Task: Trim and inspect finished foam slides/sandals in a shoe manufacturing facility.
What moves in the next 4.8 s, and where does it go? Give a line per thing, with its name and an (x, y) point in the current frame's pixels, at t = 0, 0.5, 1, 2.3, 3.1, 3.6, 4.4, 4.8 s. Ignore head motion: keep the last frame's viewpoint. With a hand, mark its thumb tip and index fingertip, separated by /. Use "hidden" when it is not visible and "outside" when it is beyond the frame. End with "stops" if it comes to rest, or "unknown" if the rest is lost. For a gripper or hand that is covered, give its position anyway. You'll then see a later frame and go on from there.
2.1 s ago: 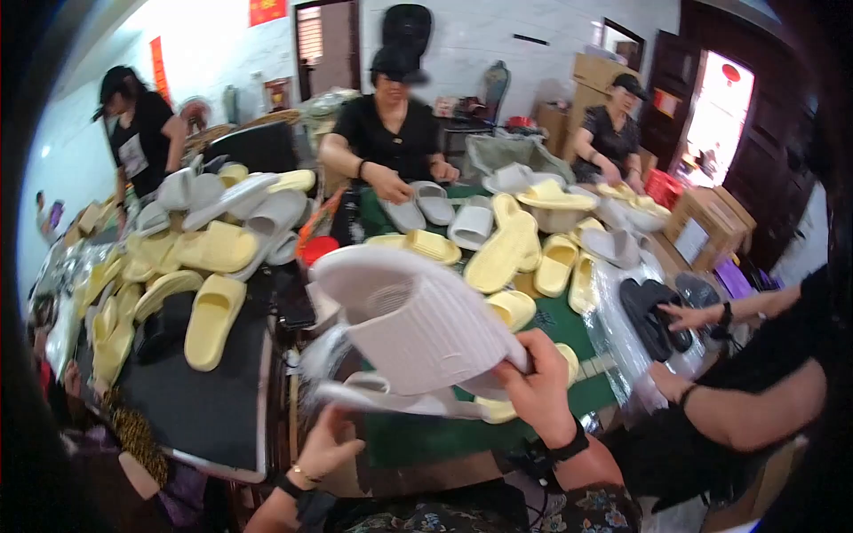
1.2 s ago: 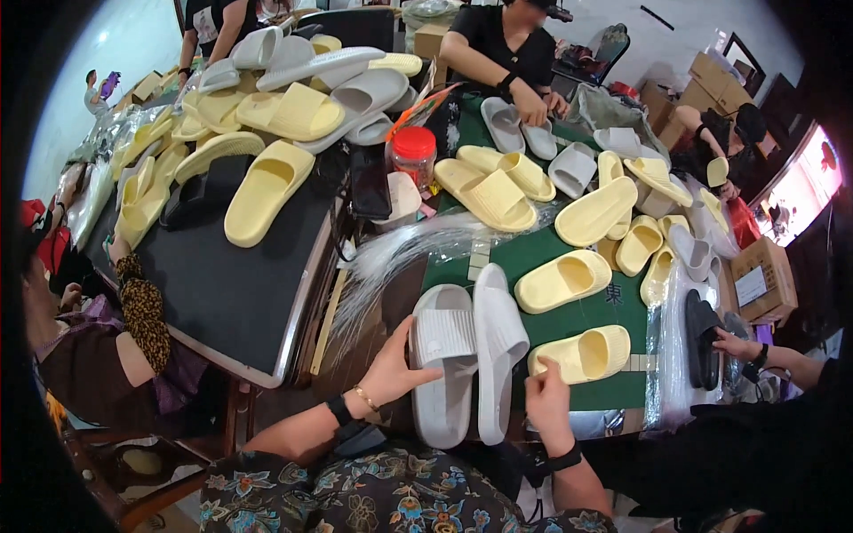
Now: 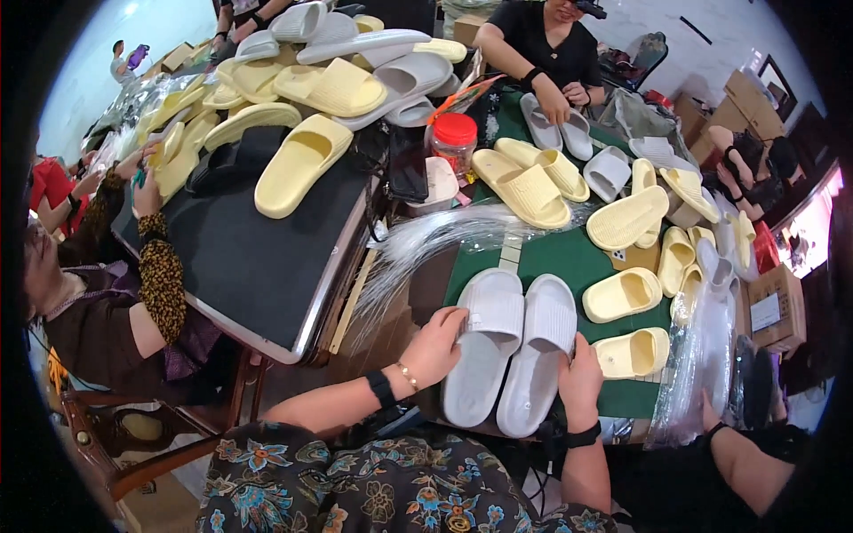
thin clear plastic tie: hidden hidden (410, 249) (405, 243) (491, 348) (506, 397) (496, 407) (478, 440)
left hand: (455, 344)/(463, 311) (414, 276)/(406, 276) (408, 253)/(404, 251) (401, 247)/(399, 250) (461, 353)/(469, 346) (469, 408)/(474, 400) (453, 404)/(465, 396) (435, 441)/(439, 436)
right hand: (564, 354)/(578, 333) (552, 353)/(566, 329) (559, 346)/(570, 325) (565, 339)/(568, 324) (509, 375)/(516, 344) (524, 402)/(539, 400) (522, 415)/(525, 412) (498, 442)/(503, 437)

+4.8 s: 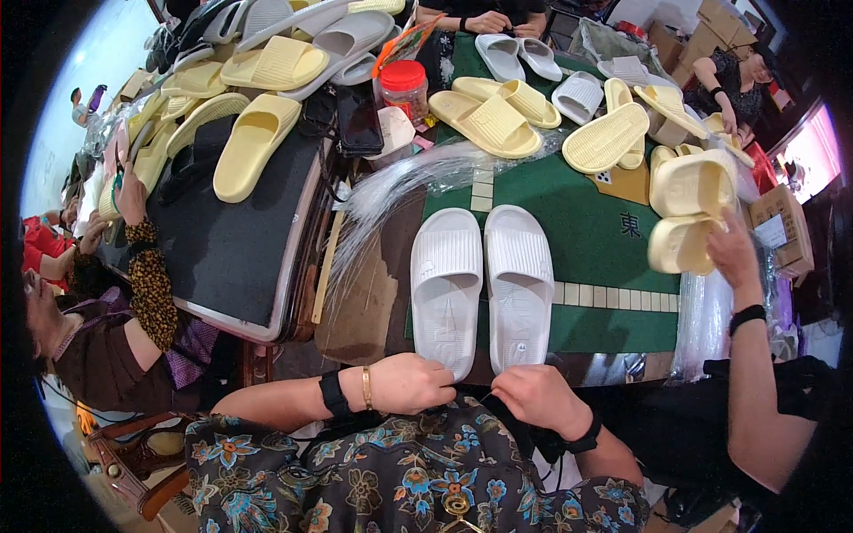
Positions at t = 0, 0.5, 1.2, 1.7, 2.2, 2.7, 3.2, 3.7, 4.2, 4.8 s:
thin clear plastic tie: (476, 394) (482, 288) (478, 221) (481, 232) (482, 252) (470, 255) (473, 268) (494, 264) (475, 262) (454, 228)
left hand: (432, 401)/(435, 395) (446, 312)/(457, 296) (419, 214)/(406, 232) (425, 231)/(417, 237) (426, 222)/(424, 224) (434, 228)/(431, 226) (450, 245)/(446, 242) (484, 245)/(487, 240) (448, 235)/(445, 231) (441, 225)/(438, 221)
right hand: (497, 394)/(502, 389) (513, 302)/(510, 292) (535, 225)/(556, 232) (547, 240)/(548, 234) (534, 277)/(541, 279) (501, 300)/(508, 284) (481, 330)/(495, 316) (479, 330)/(494, 320) (506, 307)/(509, 296) (465, 234)/(465, 231)

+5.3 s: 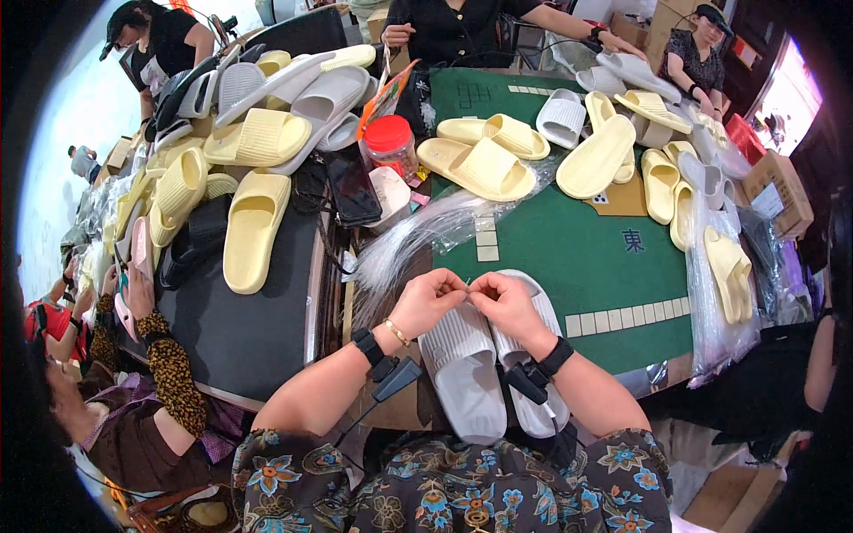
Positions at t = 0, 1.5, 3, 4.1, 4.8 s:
right hand: (473, 296)/(470, 292) (480, 289)/(479, 282) (479, 293)/(482, 289) (475, 301)/(476, 300) (488, 290)/(485, 279)

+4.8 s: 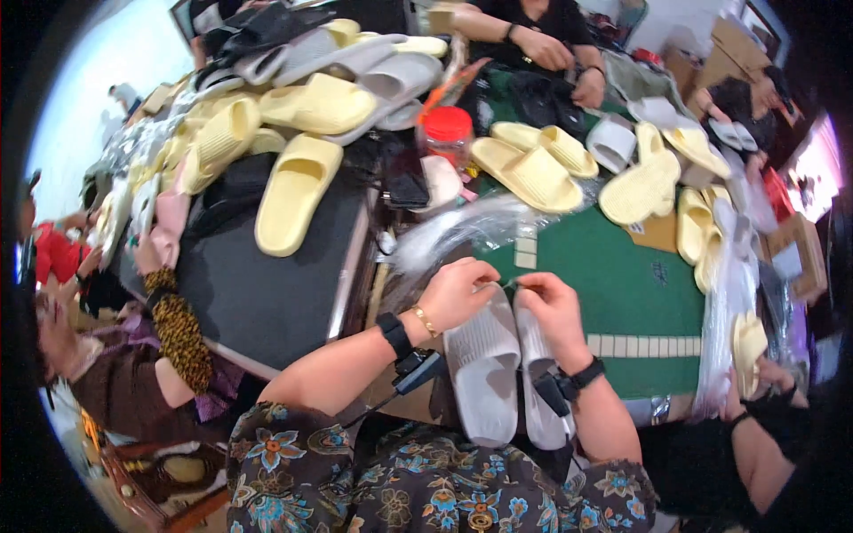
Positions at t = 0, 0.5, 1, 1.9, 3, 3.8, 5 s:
light gray foam slide: (482, 366) (482, 366) (657, 282) stops
light gray foam slide: (542, 369) (556, 358) (678, 319) (675, 326) stops
yellow foam slide: (297, 193) (297, 193) (310, 168) (510, 168) (565, 288) (554, 347) (547, 352)
yellow foam slide: (317, 104) (317, 104) (317, 104) (418, 150) (508, 300) (492, 348) (492, 348)
left hand: (490, 288)/(491, 278) (334, 196)/(301, 154) (324, 194)/(280, 150) (465, 283)/(427, 177) (502, 322)/(478, 263) (453, 278)/(447, 280) (466, 249)/(465, 248)
right hand: (523, 296)/(521, 285) (585, 351)/(572, 314) (708, 312)/(727, 293) (637, 314)/(653, 285) (571, 322)/(603, 291) (580, 368)/(594, 324) (588, 338)/(595, 308)

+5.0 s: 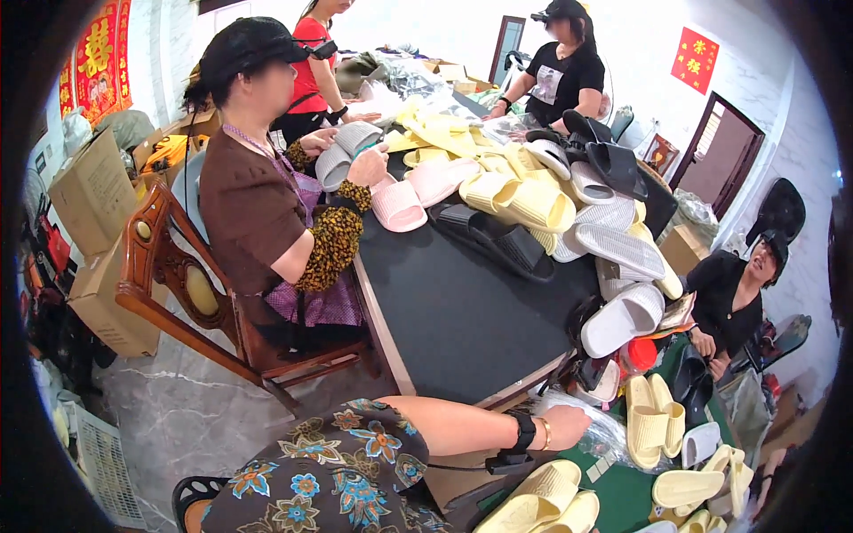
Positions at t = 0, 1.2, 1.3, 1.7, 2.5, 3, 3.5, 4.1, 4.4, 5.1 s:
thin clear plastic tie: (590, 421) (571, 505) (574, 513) outside outside outside outside outside (530, 531) (566, 496)
left hand: (575, 432)/(573, 430) (553, 499)/(558, 494) (556, 496)/(565, 492) outside outside outside outside outside (499, 524)/(505, 521) (550, 455)/(558, 441)
right hand: outside/(591, 532) (574, 521)/(576, 518) (575, 530)/(578, 528) outside outside outside outside outside outside (591, 530)/(593, 528)

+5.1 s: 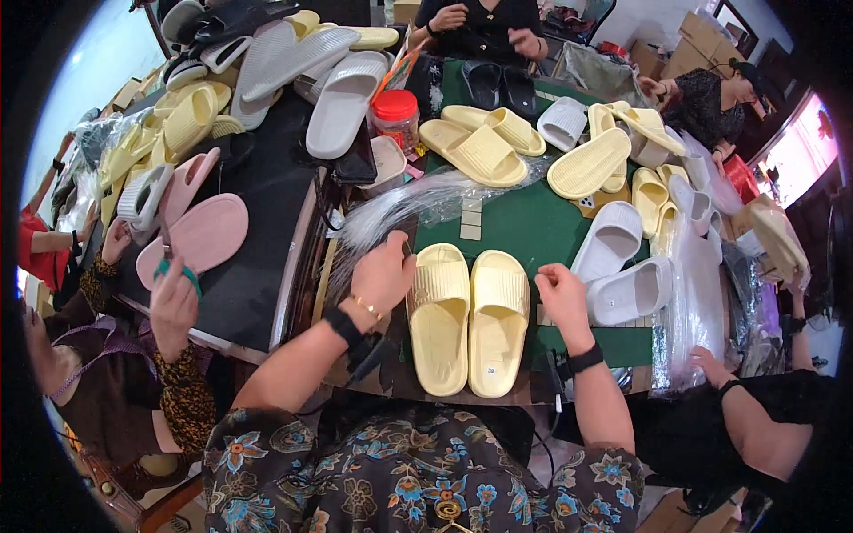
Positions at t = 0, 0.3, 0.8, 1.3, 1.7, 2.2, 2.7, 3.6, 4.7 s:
thin clear plastic tie: (473, 276) (469, 258) (477, 248) (476, 252) stops
left hand: (410, 262)/(403, 245) (418, 254)/(412, 236) (462, 252)/(461, 248) (464, 256)/(463, 253) (465, 256)/(463, 253) (464, 261)/(463, 257) (470, 262)/(470, 258) (482, 261)/(475, 260) (479, 267)/(474, 264)
right hand: (538, 277)/(541, 273) (521, 259)/(528, 256) (490, 251)/(486, 249) (486, 255)/(483, 256) (483, 255)/(481, 259) (481, 259)/(480, 262) (484, 261)/(484, 264) (490, 261)/(490, 262) (484, 266)/(483, 268)

